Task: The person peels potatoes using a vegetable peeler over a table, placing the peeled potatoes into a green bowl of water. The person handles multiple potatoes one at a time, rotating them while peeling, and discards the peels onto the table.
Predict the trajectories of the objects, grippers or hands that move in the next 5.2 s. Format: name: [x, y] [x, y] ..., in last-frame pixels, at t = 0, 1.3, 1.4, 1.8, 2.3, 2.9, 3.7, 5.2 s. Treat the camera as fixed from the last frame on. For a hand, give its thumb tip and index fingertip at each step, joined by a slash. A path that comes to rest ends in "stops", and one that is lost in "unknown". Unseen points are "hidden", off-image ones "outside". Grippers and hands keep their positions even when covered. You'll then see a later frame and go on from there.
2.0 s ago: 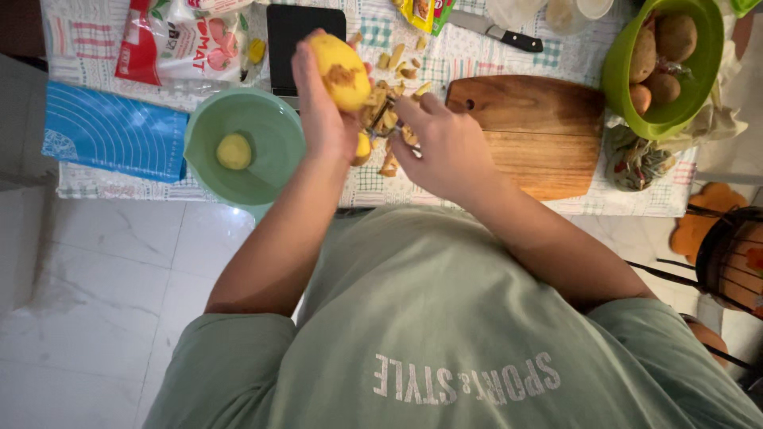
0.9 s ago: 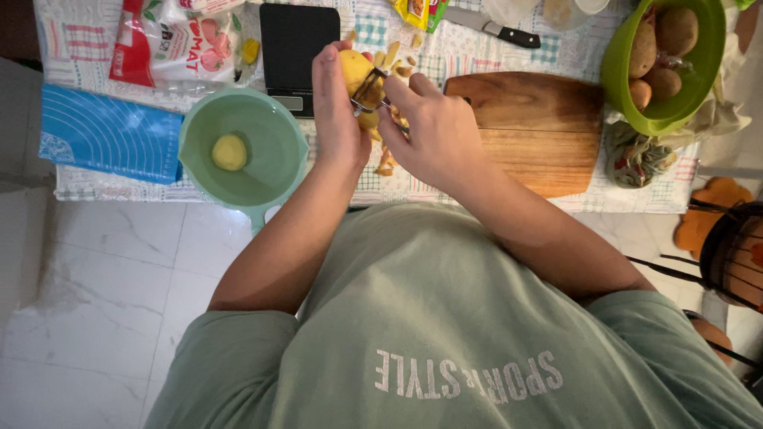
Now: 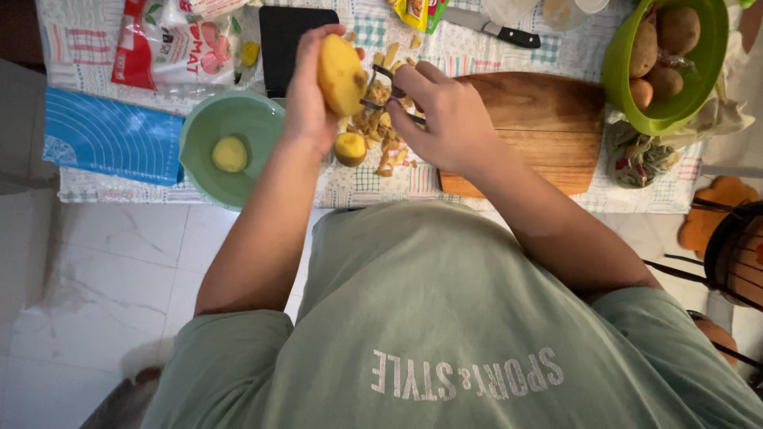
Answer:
large oval potato: [341, 74] [357, 68] [360, 71] [359, 69] [359, 81] [382, 108] [360, 91] [364, 71]
metal vegetable peeler: [384, 92] [385, 89] [387, 92] [388, 77] [403, 89] [399, 120] [415, 94] [398, 79]
left hand: [310, 38]/[335, 33] [360, 45]/[367, 48] [354, 41]/[364, 43] [350, 36]/[359, 36] [346, 33]/[363, 36] [374, 39]/[412, 80] [337, 40]/[374, 66] [355, 44]/[358, 35]
right hand: [393, 107]/[404, 93] [394, 107]/[408, 94] [396, 110]/[409, 98] [393, 96]/[409, 83] [412, 106]/[423, 96] [424, 133]/[421, 116] [428, 117]/[435, 95] [405, 101]/[420, 99]

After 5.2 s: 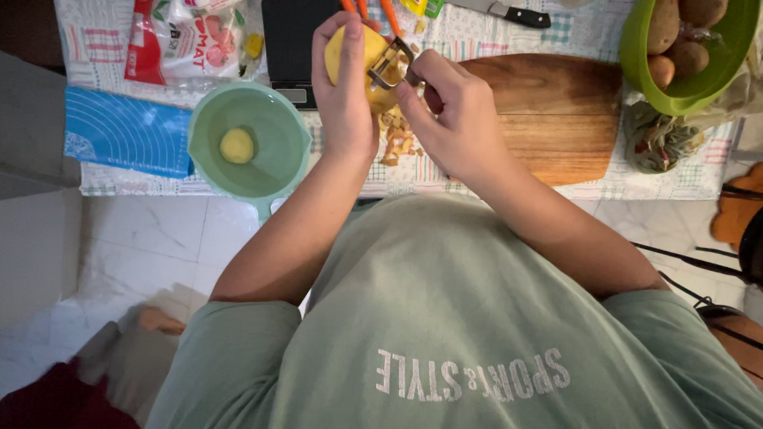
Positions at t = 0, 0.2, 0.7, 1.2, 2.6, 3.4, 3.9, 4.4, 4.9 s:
large oval potato: [360, 60] [339, 57] [354, 47] [327, 47] [374, 97] [361, 92] [395, 90] [398, 89] [396, 96]
metal vegetable peeler: [395, 67] [388, 92] [386, 64] [402, 86] [436, 85] [439, 85] [445, 77] [442, 87] [441, 85]
left hand: [350, 32]/[354, 22] [318, 22]/[319, 15] [335, 14]/[348, 24] [291, 2]/outside [417, 93]/[406, 61] [394, 89]/[385, 76] [433, 88]/[412, 73] [427, 83]/[412, 69] [423, 82]/[412, 74]
right hand: [403, 90]/[418, 87] [396, 111]/[412, 106] [394, 88]/[407, 82] [406, 103]/[421, 102] [440, 115]/[418, 122] [436, 103]/[441, 100] [436, 104]/[427, 107] [434, 116]/[422, 105] [433, 114]/[427, 105]

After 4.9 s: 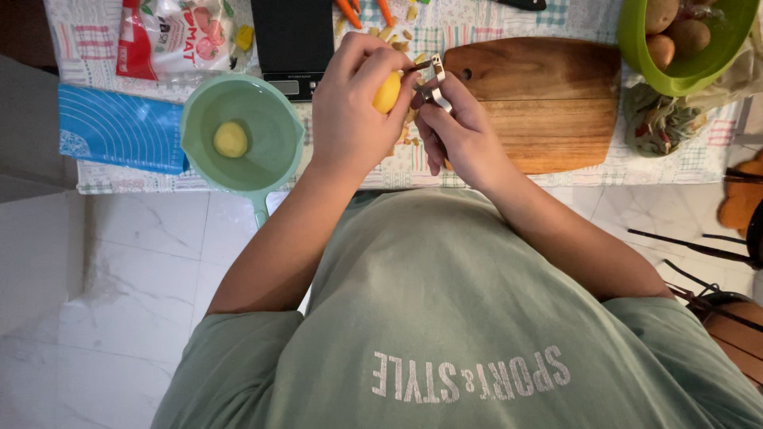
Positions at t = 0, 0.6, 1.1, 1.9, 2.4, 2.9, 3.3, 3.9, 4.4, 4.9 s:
large oval potato: [386, 92] [386, 96] [368, 90] [379, 82] [388, 82] [380, 92] [373, 74] [371, 81] [353, 75] [360, 62]
metal vegetable peeler: [433, 79] [439, 77] [439, 67] [406, 106] [446, 67] [446, 74] [420, 76] [401, 92] [421, 89] [392, 88]
left hand: [414, 76]/[402, 69] [416, 81]/[405, 76] [347, 36]/[361, 42] [352, 31]/[373, 32] [361, 37]/[372, 30] [381, 49]/[374, 44] [364, 32]/[356, 20] [356, 36]/[338, 24] [325, 23]/[328, 18] [365, 30]/[348, 21]
right hand: [426, 109]/[419, 100] [432, 109]/[423, 100] [446, 85]/[437, 89] [417, 125]/[429, 100] [425, 93]/[428, 81] [425, 93]/[435, 86] [423, 97]/[440, 95] [409, 111]/[427, 107] [430, 108]/[441, 109] [400, 113]/[420, 107]

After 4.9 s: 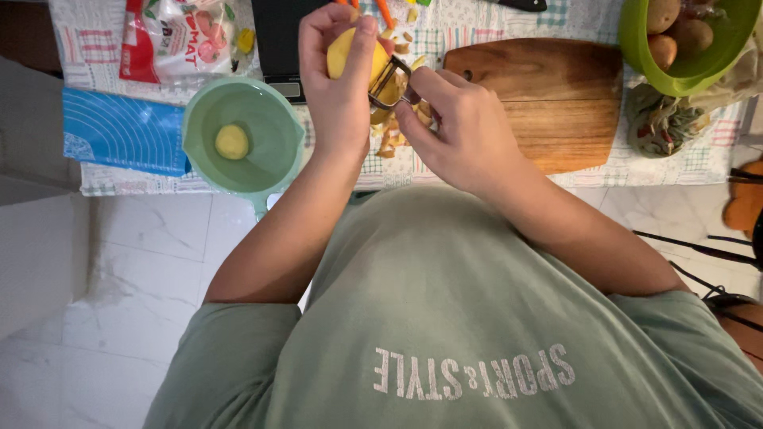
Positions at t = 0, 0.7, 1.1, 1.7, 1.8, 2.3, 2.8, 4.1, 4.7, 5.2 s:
large oval potato: [361, 60] [368, 79] [366, 76] [379, 101] [365, 86] [372, 97] [358, 84] [368, 77] [372, 86] [376, 102]
metal vegetable peeler: [393, 85] [396, 105] [398, 104] [417, 123] [412, 129] [402, 104] [426, 103] [467, 59] [457, 57] [438, 57]
left hand: [366, 27]/[349, 18] [376, 41]/[357, 28] [377, 44]/[347, 23] [388, 46]/[379, 38] [372, 28]/[365, 26] [370, 32]/[374, 41] [349, 25]/[360, 30] [345, 25]/[359, 23] [355, 41]/[361, 39] [357, 57]/[366, 54]
right hand: [401, 110]/[422, 103] [406, 123]/[420, 113] [406, 121]/[421, 113] [435, 142]/[442, 128] [424, 139]/[436, 127] [405, 132]/[394, 98] [410, 121]/[408, 110] [433, 77]/[430, 72] [418, 75]/[418, 57] [405, 76]/[402, 68]

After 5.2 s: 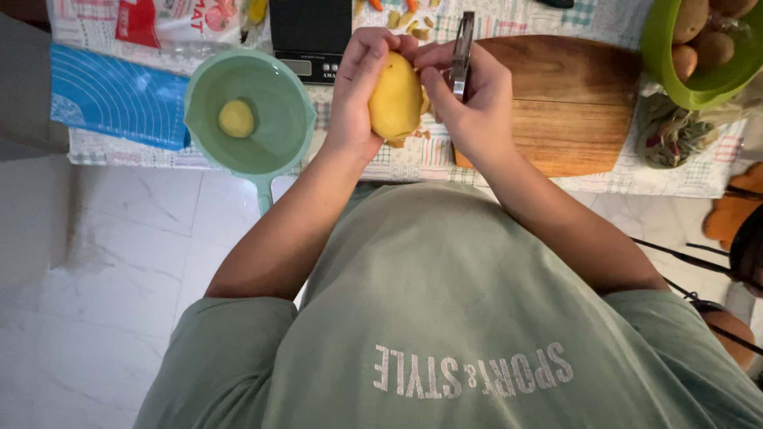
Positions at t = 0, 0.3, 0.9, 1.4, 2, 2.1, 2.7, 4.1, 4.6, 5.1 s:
large oval potato: [396, 95] [389, 89] [393, 84] [321, 57] [354, 79] [358, 88] [302, 61] stops
metal vegetable peeler: [461, 55] [423, 123] [463, 55] [481, 39] [526, 45] [528, 53] [492, 82] [529, 31] [527, 10] [527, 10]
crumpled patterned green cloth: [676, 137] [676, 137] [676, 137] [676, 137] [676, 137] [676, 137] [676, 137] [676, 137] [743, 56] outside
left hand: [378, 48]/[387, 46] [355, 36]/[373, 40] [362, 45]/[373, 48] [333, 31]/[326, 37] [372, 67]/[358, 50] [373, 85]/[362, 63] [408, 104]/[411, 85] [456, 99]/[444, 91] [568, 93]/[569, 73] outside
right hand: [426, 72]/[424, 63] [403, 135]/[405, 101] [434, 86]/[422, 65] [451, 67]/[437, 59] [492, 68]/[497, 69] [500, 72]/[507, 71] [476, 97]/[477, 94] [495, 79]/[504, 43] [685, 107]/[715, 89] [603, 32]/outside

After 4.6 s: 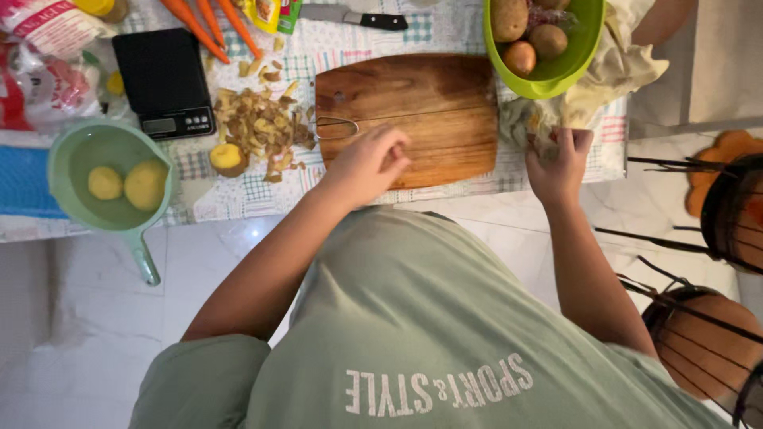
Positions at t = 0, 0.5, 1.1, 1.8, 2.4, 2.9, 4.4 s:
metal vegetable peeler: [331, 125] [331, 125] [331, 125] [331, 125] [271, 113] [74, 144] [78, 217]
small potato with cut end: [228, 160] [228, 160] [228, 160] [224, 145] [143, 135] [8, 158] outside
crumpled patterned green cloth: [536, 124] [397, 98] [436, 126] [485, 151] stops
left hand: [409, 162]/[406, 144] [377, 63]/[404, 72] [396, 132]/[384, 103] [262, 156]/[229, 129] [240, 141]/[220, 111] [203, 135]/[187, 98] [209, 169]/[202, 119]
right hand: [531, 149]/[550, 132] [391, 131]/[408, 76] [430, 110]/[425, 104] [363, 141]/[370, 95] [318, 120]/[321, 109] [229, 133]/[223, 109] [274, 164]/[247, 144]

